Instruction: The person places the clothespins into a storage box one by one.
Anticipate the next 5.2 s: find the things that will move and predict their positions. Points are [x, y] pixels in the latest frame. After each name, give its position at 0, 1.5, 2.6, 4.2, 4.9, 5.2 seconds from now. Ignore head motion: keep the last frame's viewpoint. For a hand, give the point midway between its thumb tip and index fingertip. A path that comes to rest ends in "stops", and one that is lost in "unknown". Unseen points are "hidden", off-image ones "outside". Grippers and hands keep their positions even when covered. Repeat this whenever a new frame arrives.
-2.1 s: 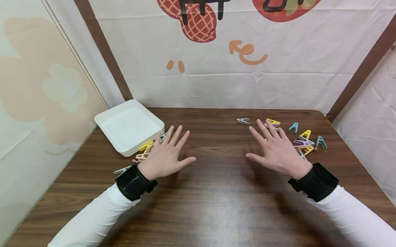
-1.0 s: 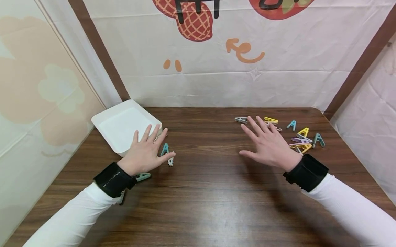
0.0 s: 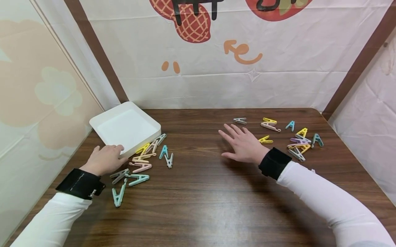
white plastic storage tray: [125, 128] [129, 126] [142, 124] [157, 125] [157, 125] [161, 125]
left hand: [117, 154] [139, 148] [161, 141] [150, 127] [112, 132] [116, 131]
right hand: [212, 143] [204, 139] [192, 127] [182, 130] [182, 132] [183, 134]

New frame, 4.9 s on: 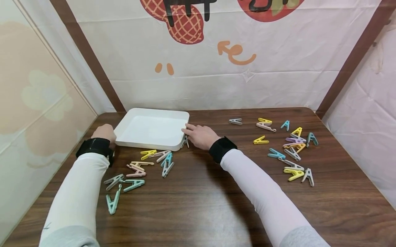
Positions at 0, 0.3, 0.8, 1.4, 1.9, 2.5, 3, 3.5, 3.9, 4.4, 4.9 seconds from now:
white plastic storage tray: [152, 128] [156, 128] [166, 130] [185, 132] [198, 133] [210, 136] [217, 142] [222, 148] stops
left hand: [104, 136] [109, 135] [121, 132] [138, 134] [151, 140] [160, 149] [166, 157] [170, 165] [170, 168] [172, 153] [174, 147]
right hand: [177, 134] [179, 137] [190, 140] [209, 137] [224, 138] [239, 138] [247, 143] [254, 149] stops

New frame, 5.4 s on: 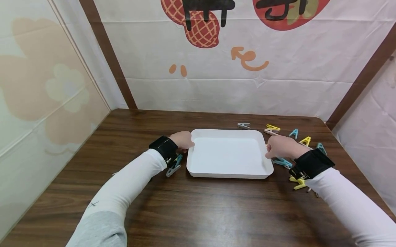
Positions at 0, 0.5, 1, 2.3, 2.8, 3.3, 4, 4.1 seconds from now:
gray clothespin: [244, 125] [244, 125] [244, 125] [242, 125] [245, 120] [244, 120] [247, 139] [248, 140]
right hand: [261, 156] [260, 152] [243, 123] [239, 125] [241, 122] [240, 123] [243, 140] [244, 141]

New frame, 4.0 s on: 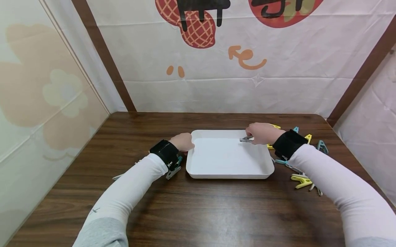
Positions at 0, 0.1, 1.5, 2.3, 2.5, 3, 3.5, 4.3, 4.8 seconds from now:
yellow clothespin: [270, 146] [270, 146] [270, 146] [270, 146] [270, 145] [270, 141] [268, 131] [244, 149] [246, 151]
right hand: [243, 141] [243, 141] [262, 142] [261, 146] [262, 146] [264, 142] [264, 133] [239, 152] [241, 153]

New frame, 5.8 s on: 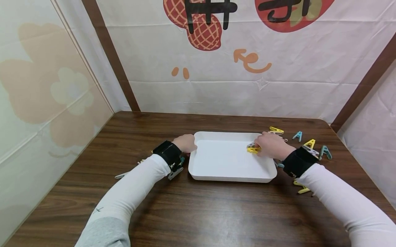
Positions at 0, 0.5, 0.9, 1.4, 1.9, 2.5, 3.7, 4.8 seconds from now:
gray clothespin: hidden hidden hidden hidden [277, 159] [276, 160] [276, 158] [253, 148]
right hand: [249, 152] [253, 148] [265, 153] [262, 160] [264, 159] [263, 160] [264, 160] [250, 152]

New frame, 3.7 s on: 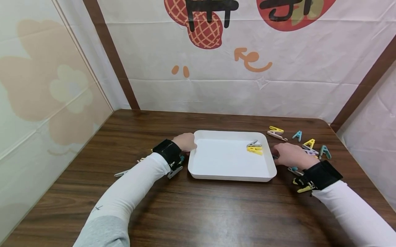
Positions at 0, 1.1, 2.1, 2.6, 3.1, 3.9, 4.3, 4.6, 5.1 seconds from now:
gray clothespin: [275, 157] [253, 147] [254, 155] stops
right hand: [264, 159] [250, 152] [249, 154] [260, 135] [267, 134] [268, 137] [268, 139] [268, 140] [270, 135]

